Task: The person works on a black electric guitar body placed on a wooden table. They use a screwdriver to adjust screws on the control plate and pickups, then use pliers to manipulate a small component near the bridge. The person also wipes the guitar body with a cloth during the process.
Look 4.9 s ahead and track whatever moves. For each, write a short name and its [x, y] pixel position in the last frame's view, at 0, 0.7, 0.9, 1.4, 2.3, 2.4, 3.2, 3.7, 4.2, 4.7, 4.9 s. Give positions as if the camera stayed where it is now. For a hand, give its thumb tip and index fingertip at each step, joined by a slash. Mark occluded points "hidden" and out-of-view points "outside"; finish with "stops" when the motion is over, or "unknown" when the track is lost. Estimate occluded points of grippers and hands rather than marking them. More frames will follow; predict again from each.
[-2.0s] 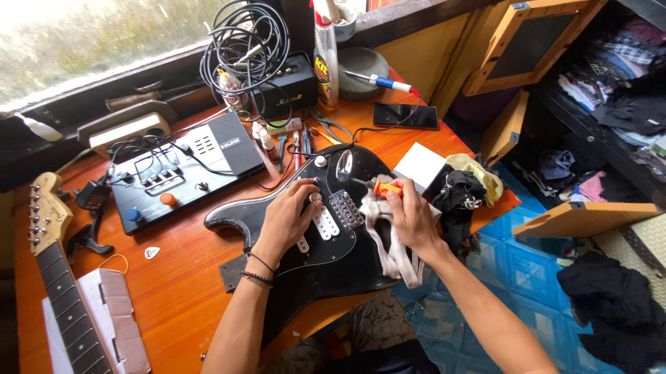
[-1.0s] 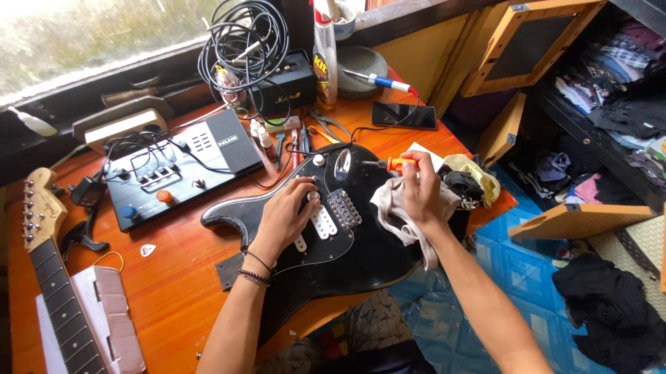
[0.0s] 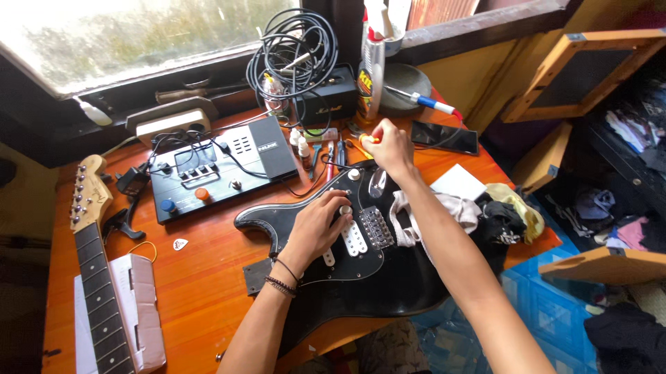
black-handled screwdriver: hidden hidden hidden [338, 163] [405, 156] [415, 167] [396, 162] [390, 154] [381, 158] [374, 159] [381, 155]
right hand: [365, 141]/[373, 137] [359, 148]/[365, 147] [354, 145]/[358, 143] [334, 157]/[342, 151] [418, 154]/[413, 153] [415, 165]/[413, 164] [388, 149]/[400, 162] [374, 154]/[395, 161] [379, 168]/[382, 168] [365, 162]/[364, 159] [377, 163]/[360, 156]

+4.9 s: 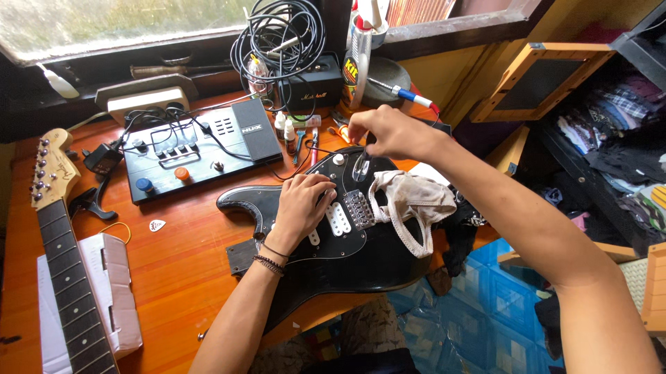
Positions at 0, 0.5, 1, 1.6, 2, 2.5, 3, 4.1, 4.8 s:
black-handled screwdriver: [369, 140] [365, 145] [366, 148] [370, 145] [368, 145] [368, 155] [357, 105] [366, 145] [364, 149]
left hand: [333, 194]/[334, 188] [335, 195]/[334, 188] [334, 194]/[335, 188] [335, 194]/[336, 188] [335, 195]/[336, 188] [336, 196]/[336, 189] [324, 159]/[324, 156] [330, 198]/[332, 187] [331, 195]/[334, 183]
right hand: [366, 147]/[349, 140] [361, 156]/[356, 146] [351, 153]/[363, 142] [367, 157]/[361, 150] [358, 163]/[359, 148] [356, 144]/[364, 143] [356, 117]/[345, 110] [362, 151]/[365, 145] [360, 152]/[358, 146]

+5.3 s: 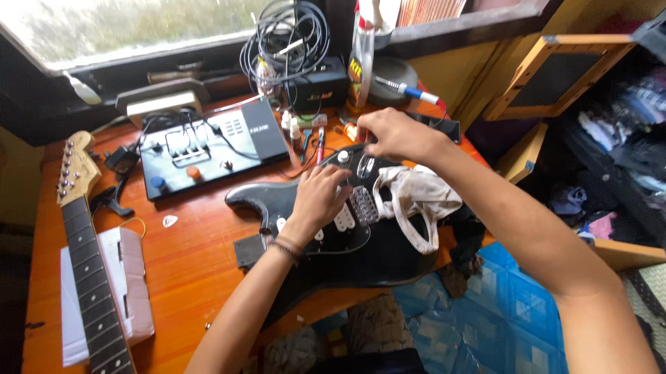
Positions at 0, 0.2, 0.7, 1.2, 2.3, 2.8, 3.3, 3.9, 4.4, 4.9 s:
black-handled screwdriver: [368, 141] [368, 142] [369, 137] [373, 151] [374, 152] [390, 125] [466, 94] [480, 115] [471, 114] [443, 124]
left hand: [350, 190]/[350, 174] [355, 182]/[356, 169] [365, 178]/[360, 170] [367, 175]/[359, 167] [367, 173]/[360, 166] [370, 160]/[361, 156] [382, 123]/[379, 127] [378, 122]/[380, 130] [378, 122]/[379, 126] [364, 130]/[371, 129]
right hand: [366, 151]/[362, 141] [362, 152]/[357, 142] [365, 145]/[363, 137] [363, 133]/[379, 130] [363, 136]/[371, 135] [393, 132]/[381, 123] [474, 93]/[473, 81] [490, 115]/[488, 103] [481, 115]/[479, 102] [445, 125]/[448, 109]

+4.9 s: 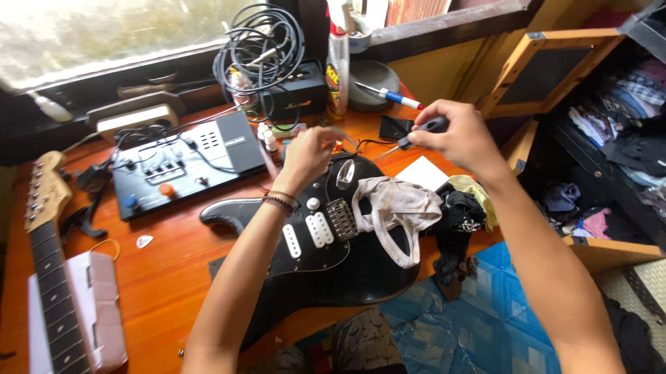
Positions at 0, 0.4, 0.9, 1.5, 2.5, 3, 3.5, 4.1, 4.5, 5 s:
black-handled screwdriver: [413, 136] [368, 138] [359, 135] [353, 144] [349, 141] [352, 138] [351, 136] [350, 141] [353, 138] [351, 134]
left hand: [336, 143]/[344, 141] [333, 173]/[337, 167] [338, 181]/[339, 170] stops
right hand: [415, 138]/[417, 121] [361, 132]/[364, 119] [353, 131]/[355, 122] [349, 127]/[359, 131] [325, 116]/[350, 122] [335, 119]/[351, 121] [343, 131]/[340, 120] [336, 131]/[344, 120] [346, 123]/[356, 121] [354, 136]/[343, 124]

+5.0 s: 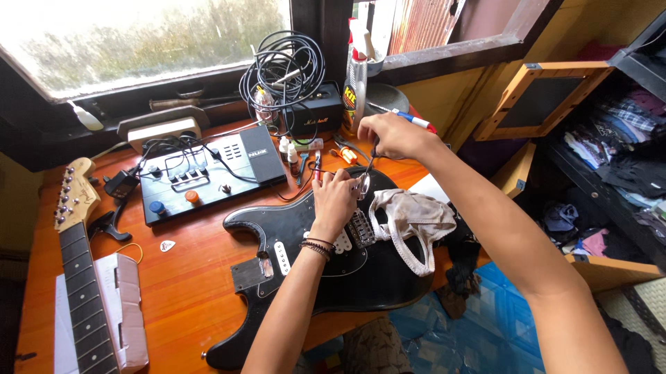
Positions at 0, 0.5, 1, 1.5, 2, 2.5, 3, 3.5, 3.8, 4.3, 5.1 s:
black-handled screwdriver: [374, 149] [374, 153] [373, 152] [373, 149] [373, 153] [376, 149] [377, 148] [420, 141] [441, 174] [430, 192] [431, 194]
left hand: [357, 193]/[358, 183] [357, 193]/[359, 182] [357, 193]/[359, 183] [357, 194]/[359, 182] [357, 193]/[359, 183] [358, 194]/[359, 183] [357, 194]/[360, 183] [360, 177]/[363, 172] [364, 175]/[367, 171] [370, 169]/[365, 164] [380, 158]/[377, 158]
right hand: [376, 151]/[366, 140] [360, 125]/[376, 135] [368, 141]/[367, 141] [366, 144]/[366, 142] [367, 141]/[368, 142] [374, 147]/[370, 144] [380, 146]/[374, 143] [423, 141]/[421, 130] [453, 176]/[452, 168] [440, 194]/[440, 189] [442, 196]/[441, 193]

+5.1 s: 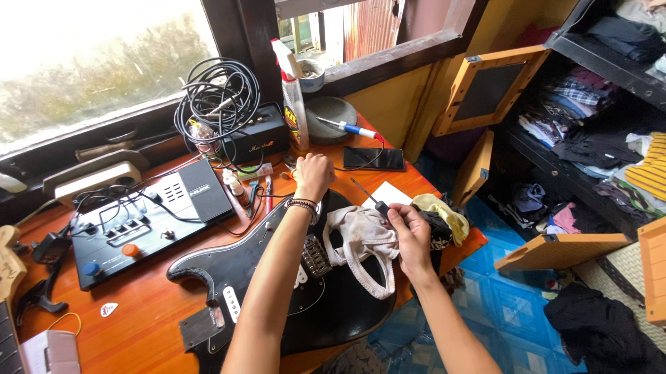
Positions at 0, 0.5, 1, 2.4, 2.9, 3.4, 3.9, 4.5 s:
black-handled screwdriver: [381, 208] [382, 207] [393, 208] [381, 232] stops
left hand: [332, 173]/[329, 174] [332, 172]/[326, 170] [315, 164]/[314, 165] [320, 210]/[306, 201] [323, 208]/[314, 205] [322, 202]/[310, 195] [317, 192]/[311, 191] [312, 189]/[303, 182]
right hand: [392, 209]/[392, 205] [392, 209]/[391, 205] [402, 206]/[399, 203] [392, 237]/[388, 231] stops

